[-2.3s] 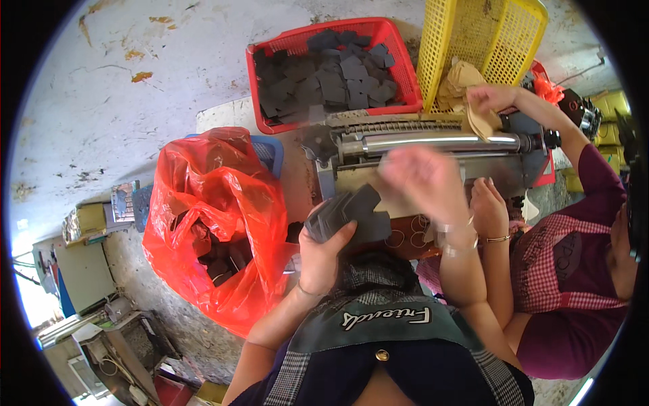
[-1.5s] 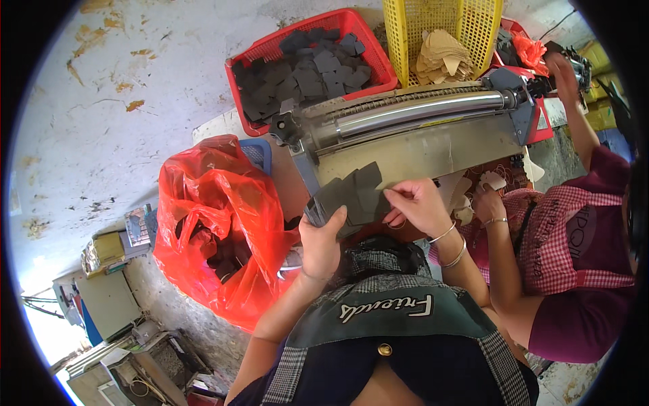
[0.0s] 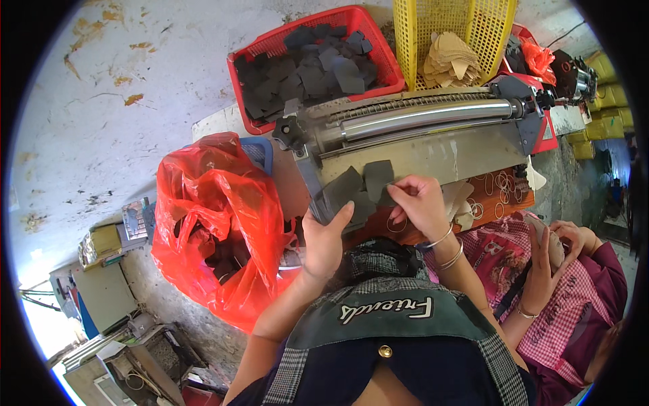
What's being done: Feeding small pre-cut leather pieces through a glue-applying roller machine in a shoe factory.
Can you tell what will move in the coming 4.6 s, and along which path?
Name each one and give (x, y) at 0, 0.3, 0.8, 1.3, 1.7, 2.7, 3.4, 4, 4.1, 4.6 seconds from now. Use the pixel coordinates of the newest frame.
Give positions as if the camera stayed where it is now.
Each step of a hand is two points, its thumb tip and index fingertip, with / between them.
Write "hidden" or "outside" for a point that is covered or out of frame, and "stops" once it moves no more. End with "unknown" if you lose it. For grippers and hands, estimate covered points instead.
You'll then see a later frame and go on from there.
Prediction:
stack of black leather pieces: (341, 198) (342, 198) (341, 197) (338, 201) (342, 200) (338, 199) (322, 213) (325, 216) (324, 218) (331, 210)
black leather piece: (380, 181) (374, 150) (362, 101) hidden hidden hidden hidden hidden hidden hidden
black leather piece: hidden hidden hidden hidden hidden (357, 186) (381, 178) (372, 154) (372, 154) hidden
black leather piece: hidden hidden hidden hidden hidden hidden hidden (384, 176) (393, 161) hidden
black leather piece: hidden hidden hidden hidden hidden hidden (357, 200) (357, 200) (357, 200) (372, 183)
left hand: (350, 206)/(343, 189) (354, 205)/(347, 190) (351, 204)/(348, 190) (347, 203)/(343, 192) (357, 207)/(352, 195) (352, 203)/(349, 188) (340, 215)/(332, 203) (343, 220)/(334, 207) (342, 222)/(334, 208) (348, 212)/(341, 195)
right hand: (389, 191)/(389, 194) (387, 180)/(387, 180) (372, 198)/(373, 205) (387, 196)/(382, 202) (394, 193)/(388, 200) (377, 195)/(378, 206) (399, 186)/(395, 193) (400, 180)/(399, 194) (412, 163)/(406, 177) (382, 191)/(384, 203)

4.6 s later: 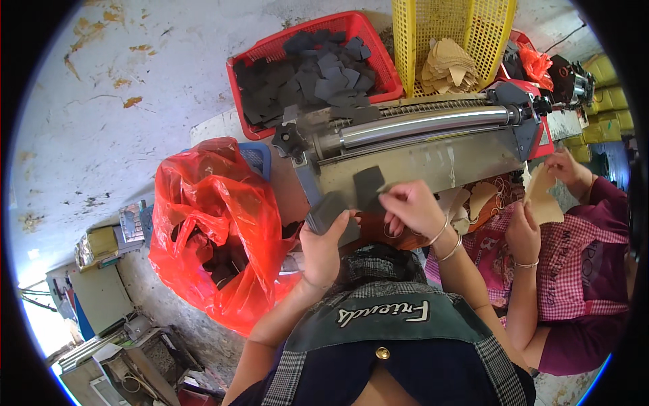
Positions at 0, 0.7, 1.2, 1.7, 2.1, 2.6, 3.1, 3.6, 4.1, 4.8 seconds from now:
stack of black leather pieces: (330, 215) (341, 204) (339, 206) (343, 213) (329, 215) (332, 217) (326, 219) (328, 219) (324, 202) (337, 204)
black leather piece: (370, 189) (367, 106) hidden hidden hidden hidden hidden hidden hidden hidden
black leather piece: hidden (387, 161) (368, 103) hidden hidden hidden hidden hidden hidden hidden
black leather piece: hidden hidden (390, 168) (372, 105) (372, 110) hidden hidden hidden hidden hidden
left hand: (346, 217)/(340, 201) (354, 210)/(349, 191) (354, 211)/(350, 194) (357, 219)/(348, 198) (342, 220)/(336, 206) (345, 225)/(339, 206) (340, 221)/(340, 209) (344, 224)/(340, 208) (343, 207)/(338, 194) (349, 211)/(342, 193)
right hand: (380, 196)/(382, 209) (395, 165)/(393, 178) (400, 176)/(398, 192) (366, 46)/(388, 56) (348, 96)/(369, 84) (341, 57)/(339, 38) (331, 89)/(328, 85) (311, 61)/(307, 53) (352, 146)/(364, 153) (369, 208)/(373, 221)

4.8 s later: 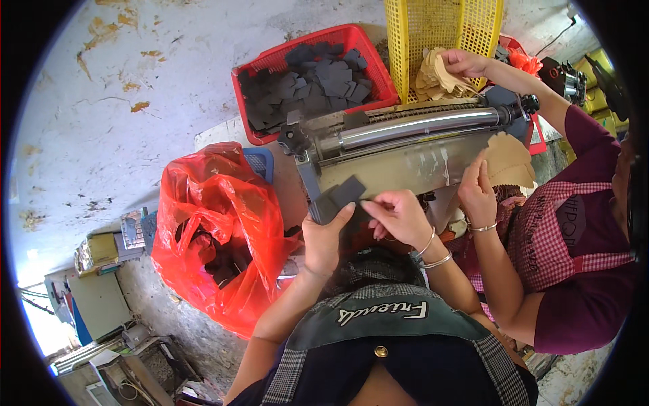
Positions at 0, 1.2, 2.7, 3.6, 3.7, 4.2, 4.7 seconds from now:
stack of black leather pieces: (337, 202) (335, 204) (332, 204) (339, 206) (339, 206) (338, 207) (358, 194)
clump of stuck black leather pieces: hidden hidden (349, 111) (343, 107) (344, 108) (353, 120) (361, 137)
left hand: (348, 209)/(341, 192) (346, 209)/(337, 196) (335, 210)/(336, 200) (344, 218)/(344, 207) (344, 216)/(344, 206) (342, 218)/(342, 208) (360, 194)/(366, 173)
right hand: (367, 205)/(371, 218) (370, 180)/(369, 194) (388, 185)/(388, 189) (354, 101)/(353, 97) (349, 112)/(350, 108) (371, 117)/(370, 111) (388, 142)/(387, 131)

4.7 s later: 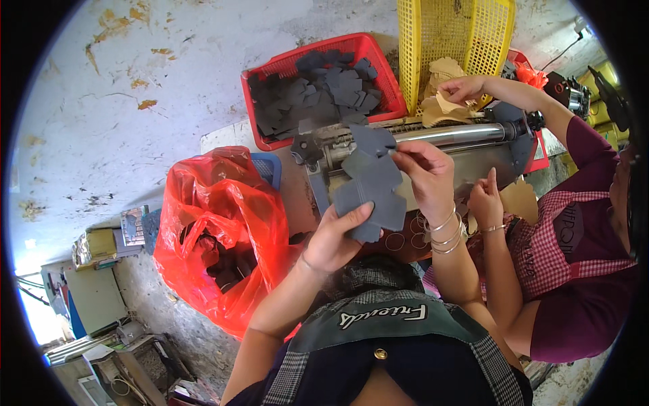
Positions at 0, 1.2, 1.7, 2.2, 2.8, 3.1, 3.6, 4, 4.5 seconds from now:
stack of black leather pieces: (365, 206) (369, 253) (356, 254) (350, 216) (340, 209) (340, 208) (346, 222) (336, 227) (333, 225)
clump of stuck black leather pieces: (370, 150) (387, 97) hidden hidden hidden hidden hidden hidden hidden
black leather piece: hidden hidden hidden hidden hidden hidden (364, 128) (338, 101) (341, 109)
left hand: (368, 207)/(372, 186) (370, 262)/(374, 246) (353, 260)/(355, 243) (357, 227)/(354, 212) (347, 222)/(343, 209) (352, 218)/(348, 206) (355, 230)/(359, 216) (347, 233)/(350, 221) (343, 230)/(347, 217)
right hand: (396, 156)/(395, 145) (400, 118)/(403, 106) (377, 223)/(375, 208) (381, 217)/(382, 223) (383, 202)/(385, 213) (369, 207)/(373, 217) (360, 118)/(366, 99) (346, 103)/(340, 83) (343, 114)/(331, 93)

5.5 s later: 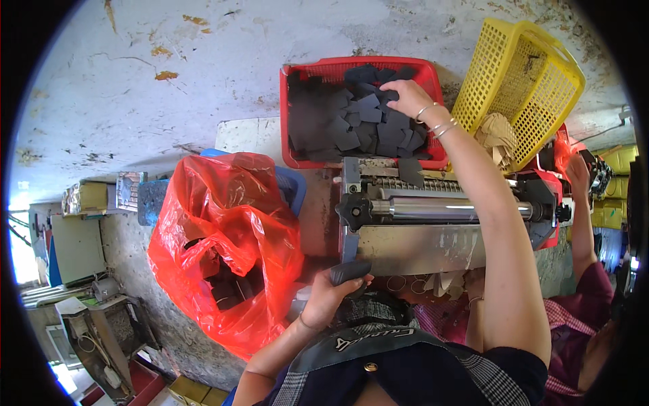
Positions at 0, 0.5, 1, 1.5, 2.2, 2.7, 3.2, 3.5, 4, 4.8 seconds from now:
stack of black leather pieces: (350, 272) (348, 274) (350, 272) (353, 275) (371, 274) (370, 266) (373, 264) (372, 269) (372, 268) (375, 260)
black leather piece: (411, 172) (411, 172) (411, 172) (422, 112) hidden hidden hidden hidden hidden hidden
black leather piece: hidden hidden hidden hidden (414, 253) (416, 179) hidden hidden hidden hidden
black leather piece: hidden hidden hidden hidden hidden (413, 232) (418, 177) hidden hidden hidden
black leather piece: hidden hidden hidden hidden hidden hidden hidden (416, 231) (416, 175) hidden
black leather piece: hidden hidden hidden hidden hidden hidden hidden hidden (425, 230) (418, 179)
left hand: (360, 281)/(366, 268) (359, 283)/(364, 267) (361, 284)/(368, 271) (361, 291)/(366, 272) (383, 286)/(386, 272) (381, 272)/(382, 259) stops
right hand: (390, 104)/(383, 91) (352, 116)/(345, 107) (383, 98)/(388, 93) (413, 125)/(424, 100) (416, 259)/(416, 266) (413, 249)/(412, 260) (411, 248)/(412, 258) (419, 246)/(418, 255) (424, 235)/(422, 245) (391, 280)/(393, 286)

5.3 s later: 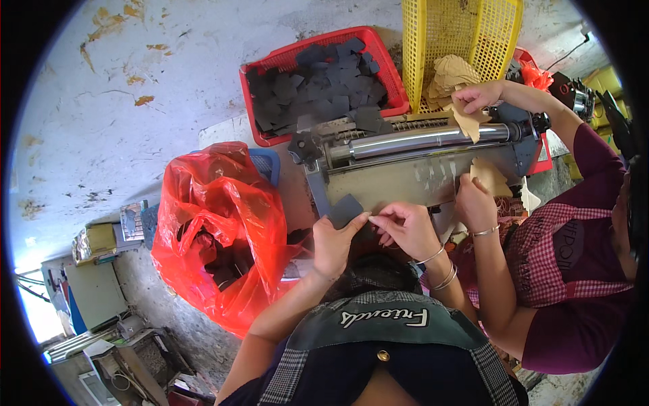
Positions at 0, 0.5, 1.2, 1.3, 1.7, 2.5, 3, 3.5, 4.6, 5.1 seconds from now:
stack of black leather pieces: (347, 213) (368, 211) (374, 222) (369, 225) (359, 209) (341, 206) (351, 213) hidden hidden hidden
black leather piece: hidden hidden hidden hidden hidden (380, 203) (385, 119) (385, 119) hidden hidden
black leather piece: hidden hidden hidden hidden hidden hidden hidden (379, 186) (366, 73) hidden
left hand: (360, 216)/(359, 205) (359, 221)/(365, 211) (365, 233)/(363, 227) (361, 235)/(359, 230) (354, 223)/(353, 219) (345, 218)/(341, 219) (356, 226)/(352, 228) (355, 228)/(357, 227) (331, 231)/(335, 229) (318, 247)/(321, 241)
right hand: (373, 218)/(379, 222) (378, 218)/(381, 215) (365, 108)/(385, 96) (360, 118)/(373, 102) (373, 76)/(383, 57) (390, 211)/(391, 221) (382, 221)/(388, 234) (385, 194)/(391, 212) (379, 76)/(366, 65) (344, 106)/(337, 102)

